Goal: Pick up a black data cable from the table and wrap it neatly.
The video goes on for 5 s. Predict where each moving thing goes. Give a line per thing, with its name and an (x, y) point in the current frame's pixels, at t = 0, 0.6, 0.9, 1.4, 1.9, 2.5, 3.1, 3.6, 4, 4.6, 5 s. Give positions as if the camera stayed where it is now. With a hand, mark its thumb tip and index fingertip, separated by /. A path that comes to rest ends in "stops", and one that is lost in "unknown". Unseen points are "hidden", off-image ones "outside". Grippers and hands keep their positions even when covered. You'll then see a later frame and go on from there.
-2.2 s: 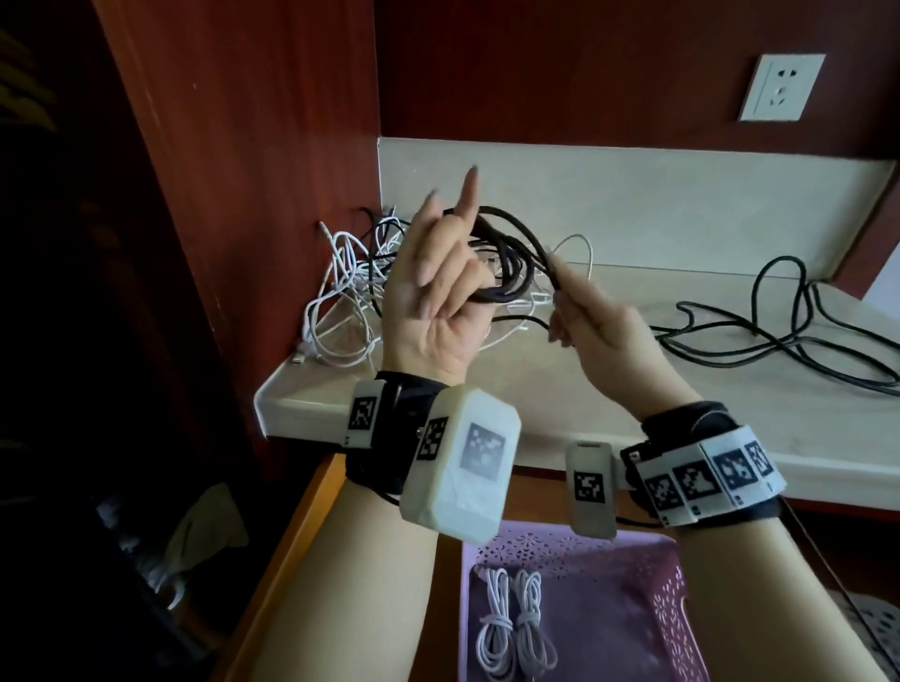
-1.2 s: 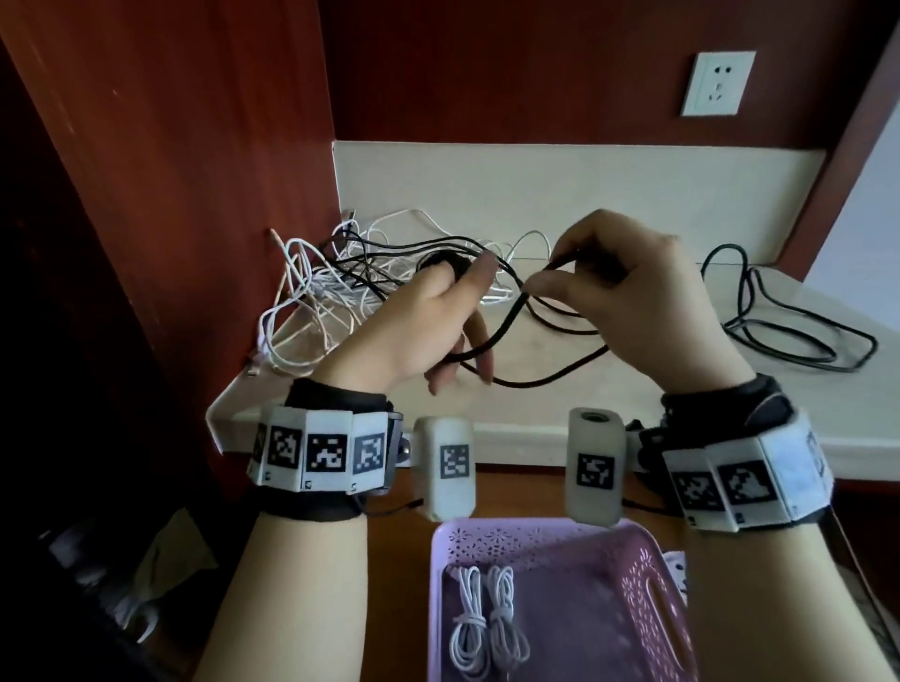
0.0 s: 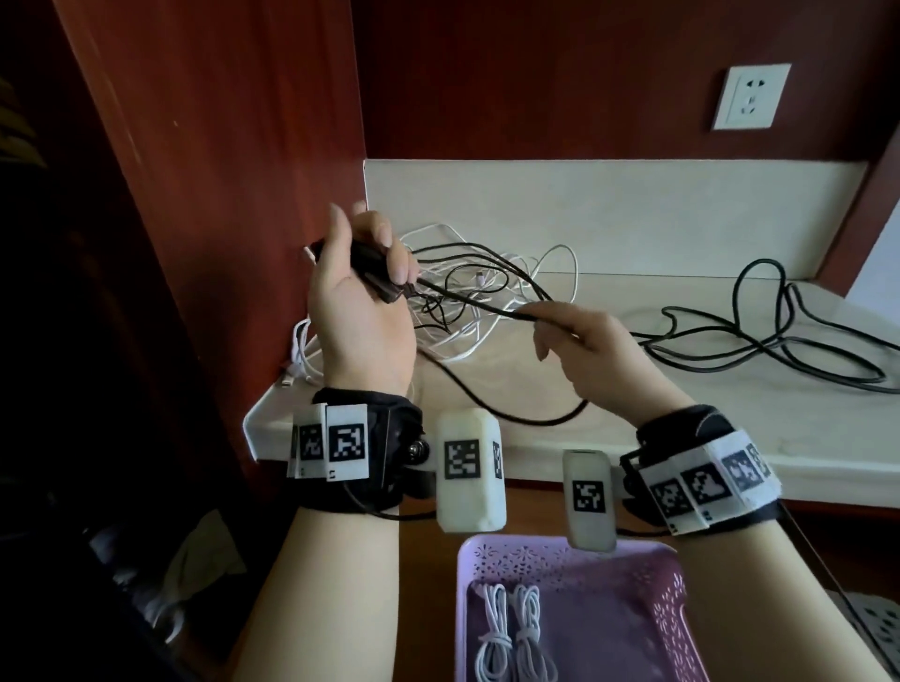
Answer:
thick black data cable: (371, 267) (475, 264) (503, 294) (402, 222) (581, 367) (508, 264) (359, 255) (449, 257) (554, 327) (465, 259) (410, 270)
left hand: (341, 211)/(380, 220) (533, 292)/(525, 302) (549, 311)/(531, 336) (481, 261)/(435, 250) (624, 415)/(567, 421) (466, 199)/(476, 231) (341, 215)/(359, 235) (492, 283)/(495, 309) (625, 349)/(566, 387) (387, 196)/(409, 230) (357, 210)/(371, 234)
right hand: (543, 325)/(513, 321) (539, 353)/(529, 359) (530, 347)/(560, 343) (601, 340)/(606, 340) (747, 220)/(728, 186) (579, 288)/(563, 305) (551, 358)/(537, 354) (591, 297)/(597, 308) (614, 250)/(644, 257) (615, 273)/(615, 247) (553, 353)/(528, 338)

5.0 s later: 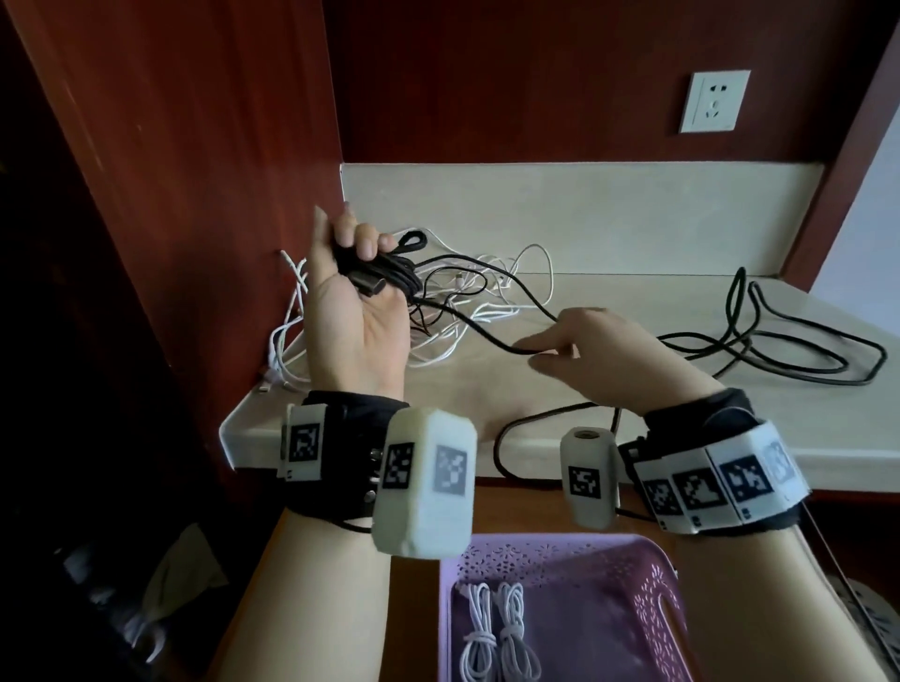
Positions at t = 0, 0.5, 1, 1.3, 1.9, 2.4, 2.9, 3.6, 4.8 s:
thick black data cable: (382, 273) (441, 254) (457, 279) (405, 228) (550, 363) (414, 286) (418, 250) (404, 256) (441, 305)
left hand: (327, 215)/(341, 238) (496, 280)/(493, 321) (515, 291)/(469, 334) (485, 233)/(453, 264) (586, 412)/(523, 429) (368, 221)/(370, 246) (461, 239)/(492, 277) (451, 263)/(438, 298) (442, 276)/(447, 302)
right hand: (527, 352)/(502, 337) (530, 328)/(524, 330) (562, 308)/(551, 294) (555, 342)/(561, 352) (724, 238)/(704, 216) (529, 347)/(524, 339) (510, 353)/(503, 331) (557, 340)/(560, 324) (597, 313)/(531, 266)

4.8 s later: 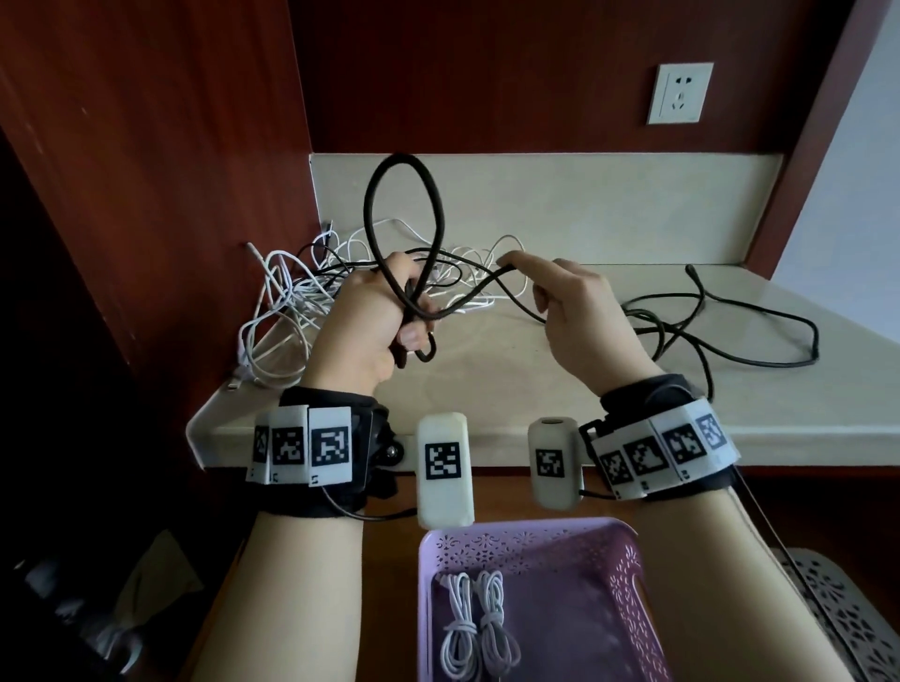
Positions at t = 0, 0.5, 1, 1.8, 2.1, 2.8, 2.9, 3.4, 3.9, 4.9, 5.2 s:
thick black data cable: (412, 295) (359, 246) (418, 272) (341, 268) (396, 294) (462, 339) (469, 342) (476, 330) (461, 296) (457, 332) (465, 337)
left hand: (413, 266)/(417, 292) (411, 244)/(398, 281) (457, 301)/(434, 337) (335, 229)/(353, 253) (396, 259)/(402, 284) (482, 296)/(488, 322) (490, 304)/(498, 330) (503, 277)/(503, 324) (448, 259)/(441, 296) (495, 281)/(505, 312) (498, 284)/(501, 322)
right hand: (567, 301)/(502, 255) (456, 411)/(418, 425) (682, 238)/(660, 240) (600, 280)/(579, 275) (680, 313)/(668, 280) (540, 254)/(524, 238) (549, 243)/(542, 241) (542, 239)/(531, 245) (483, 336)/(483, 315) (560, 223)/(551, 235) (592, 207)/(584, 216)

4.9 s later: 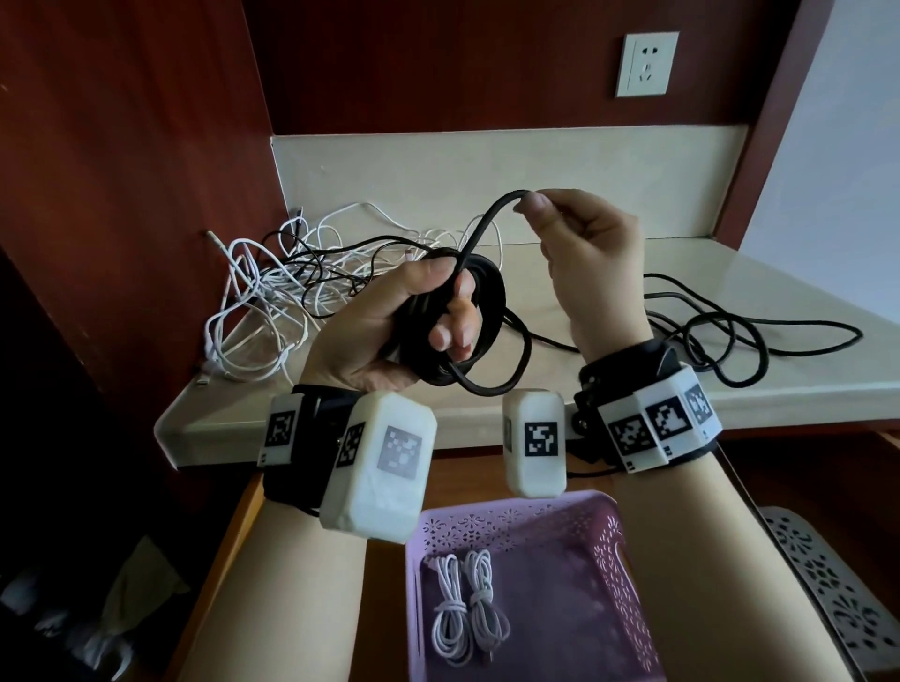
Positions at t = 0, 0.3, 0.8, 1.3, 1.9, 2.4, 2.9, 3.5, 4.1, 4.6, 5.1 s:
thick black data cable: (429, 312) (438, 317) (409, 291) (404, 301) (438, 322) (449, 324) (445, 284) (412, 256) (309, 261) (430, 283) (465, 206)
left hand: (463, 256)/(475, 288) (468, 261)/(472, 299) (419, 226)/(432, 245) (418, 242)/(433, 246) (450, 261)/(451, 269) (487, 257)/(487, 309) (419, 224)/(435, 243) (354, 193)/(347, 199) (284, 205)/(305, 214) (477, 284)/(450, 336) (521, 220)/(484, 250)
right hand: (529, 196)/(521, 209) (561, 178)/(552, 188) (440, 230)/(443, 266) (480, 209)/(462, 247) (440, 272)/(475, 281) (504, 219)/(497, 269) (484, 257)/(483, 286) (478, 266)/(475, 280) (439, 352)/(418, 346) (502, 280)/(510, 268) (569, 256)/(591, 259)

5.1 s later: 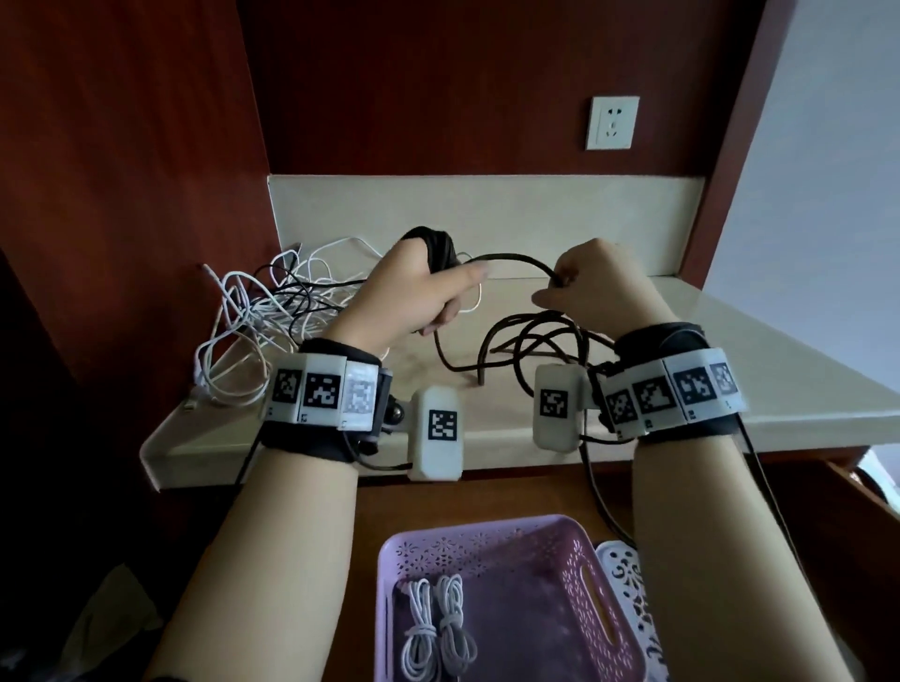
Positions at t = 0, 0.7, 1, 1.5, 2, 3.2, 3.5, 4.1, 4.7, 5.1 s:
thick black data cable: (437, 250) outside (332, 112) (330, 141) (358, 137) (284, 191) (320, 142) (285, 174) (288, 182) (255, 219)
left hand: (485, 265)/(451, 290) outside/(406, 62) (376, 122)/(364, 142) (384, 149)/(369, 166) (417, 134)/(399, 163) (332, 177)/(331, 215) (374, 139)/(359, 175) (324, 142)/(338, 194) (328, 170)/(329, 209) (305, 219)/(298, 249)
right hand: (532, 295)/(552, 299) (474, 91)/(473, 108) (484, 211)/(508, 220) (533, 230)/(537, 229) (586, 239)/(593, 243) (689, 147)/(694, 139) (566, 88)/(549, 87) (612, 217)/(618, 217) (545, 228)/(530, 230) (392, 325)/(411, 332)

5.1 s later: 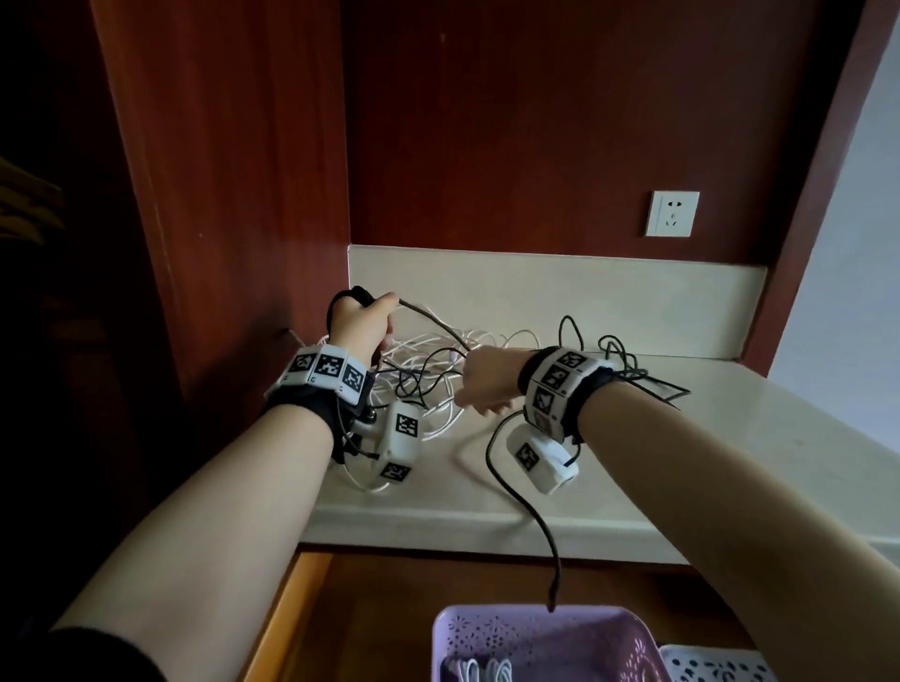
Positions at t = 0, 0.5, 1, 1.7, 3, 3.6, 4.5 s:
thick black data cable: (354, 297) (388, 277) (438, 252) (382, 294) (304, 249) (494, 252) (416, 240)
left hand: (395, 297)/(388, 324) (427, 276)/(425, 305) (477, 253)/(464, 281) (343, 260)/(362, 267) (361, 255)/(343, 274) (547, 270)/(526, 295) (464, 253)/(456, 272)
right hand: (464, 399)/(484, 409) (638, 365)/(640, 363) (530, 362)/(535, 317) (694, 328)/(696, 331) (795, 302)/(790, 294) (541, 294)/(540, 309) (665, 271)/(658, 275)

